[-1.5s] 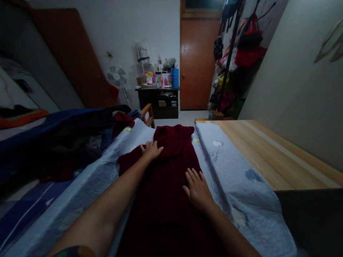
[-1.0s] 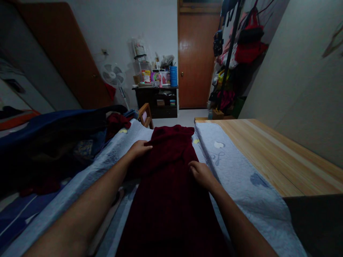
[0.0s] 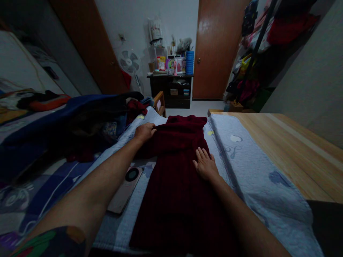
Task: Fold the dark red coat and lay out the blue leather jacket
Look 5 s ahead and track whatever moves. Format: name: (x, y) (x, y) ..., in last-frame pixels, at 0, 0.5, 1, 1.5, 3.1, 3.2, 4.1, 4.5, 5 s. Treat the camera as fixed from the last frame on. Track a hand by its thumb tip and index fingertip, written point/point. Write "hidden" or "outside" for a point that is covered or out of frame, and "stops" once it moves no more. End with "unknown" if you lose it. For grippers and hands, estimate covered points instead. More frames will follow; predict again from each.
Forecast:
dark red coat: (180, 177) (180, 174) (180, 164) (179, 160) (184, 161) stops
left hand: (156, 130)/(156, 128) (157, 144)/(158, 139) (164, 137)/(164, 137) (174, 130)/(179, 125) (203, 122)/(196, 118) (201, 122)/(195, 118) (198, 118)/(196, 118) (196, 121)/(196, 117) (202, 128)/(199, 126)
right hand: (194, 161)/(196, 151) (194, 162)/(194, 151) (199, 139)/(198, 133) (191, 143)/(190, 137) (194, 144)/(196, 137) stops

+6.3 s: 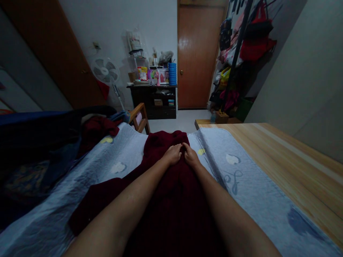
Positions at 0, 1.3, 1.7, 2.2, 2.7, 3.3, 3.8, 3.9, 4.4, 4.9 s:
dark red coat: (173, 194) (164, 199) (164, 204) (169, 204) (165, 212) (160, 245) (165, 238) (166, 237) (158, 237) (164, 215)
left hand: (181, 153)/(183, 145) (138, 196)/(145, 184) (145, 191)/(153, 173) outside/(148, 202) (134, 231)/(143, 197) outside outside outside (94, 208)/(93, 200) (115, 183)/(119, 165)
right hand: (187, 151)/(183, 143) (175, 150)/(175, 142) (175, 150)/(176, 142) (176, 150)/(175, 146) (174, 150)/(174, 147) (173, 152)/(174, 147) stops

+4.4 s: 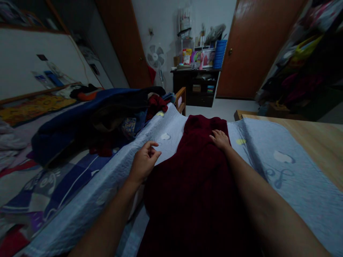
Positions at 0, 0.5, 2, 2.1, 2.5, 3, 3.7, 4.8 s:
dark red coat: (197, 184) (198, 177) (202, 171) (202, 172) (205, 174) (206, 175) (208, 175) (205, 170)
left hand: (160, 152)/(159, 147) (167, 144)/(169, 133) unknown
right hand: (210, 135)/(212, 131) (210, 136)/(212, 131) (218, 126)/(212, 128) (218, 126)/(213, 129) (214, 129)/(215, 133) (221, 129)/(218, 131) (222, 130)/(219, 131) (219, 131)/(218, 129)

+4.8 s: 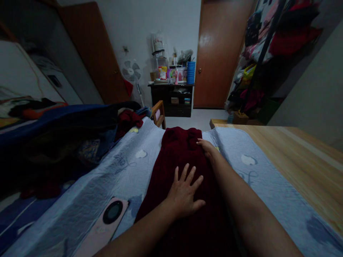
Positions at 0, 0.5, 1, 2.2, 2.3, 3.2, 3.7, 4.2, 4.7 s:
dark red coat: (184, 187) (183, 185) (183, 185) (185, 184) (184, 183) (183, 182) (182, 180) (183, 183) (181, 200)
left hand: (207, 203)/(204, 177) (207, 205)/(203, 178) (206, 207)/(202, 178) (176, 172)/(183, 159) (176, 172)/(183, 159) (192, 178)/(187, 162) (192, 195)/(185, 169) (190, 196)/(183, 171) (178, 195)/(173, 171)
right hand: (195, 143)/(193, 140) (192, 135)/(193, 137) stops

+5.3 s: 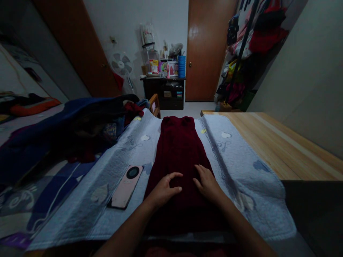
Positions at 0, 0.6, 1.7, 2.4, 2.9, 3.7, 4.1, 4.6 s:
left hand: (180, 190)/(182, 175) (176, 193)/(178, 178) (151, 172)/(151, 176) (182, 220)/(187, 196) (177, 209)/(184, 195) (177, 227)/(184, 198) (174, 207)/(184, 197) (187, 227)/(190, 214)
right hand: (195, 177)/(195, 164) (198, 180)/(195, 167) (186, 198)/(182, 181) (193, 214)/(186, 189) (203, 229)/(202, 211) (200, 213)/(194, 211) (197, 231)/(190, 217) (200, 201)/(194, 199)

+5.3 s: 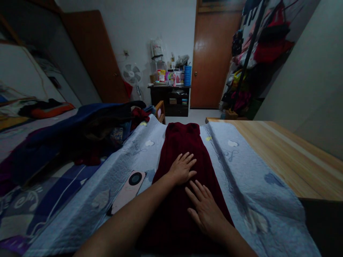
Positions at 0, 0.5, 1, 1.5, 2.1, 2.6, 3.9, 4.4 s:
dark red coat: (183, 178) (185, 177) (185, 177) (185, 178) (185, 175) (185, 178) (184, 170) (184, 167)
left hand: (196, 174)/(198, 161) (194, 188)/(198, 175) (189, 216)/(195, 208) outside/(193, 215) (182, 231)/(189, 212) (176, 226)/(184, 219) (199, 193)/(204, 178) (196, 190)/(202, 178)
right hand: (190, 210)/(185, 189) (199, 226)/(187, 211) (204, 253)/(189, 220) (203, 244)/(189, 220) (203, 223)/(192, 210) (196, 223)/(186, 206) (194, 206)/(188, 207) (197, 206)/(189, 201)

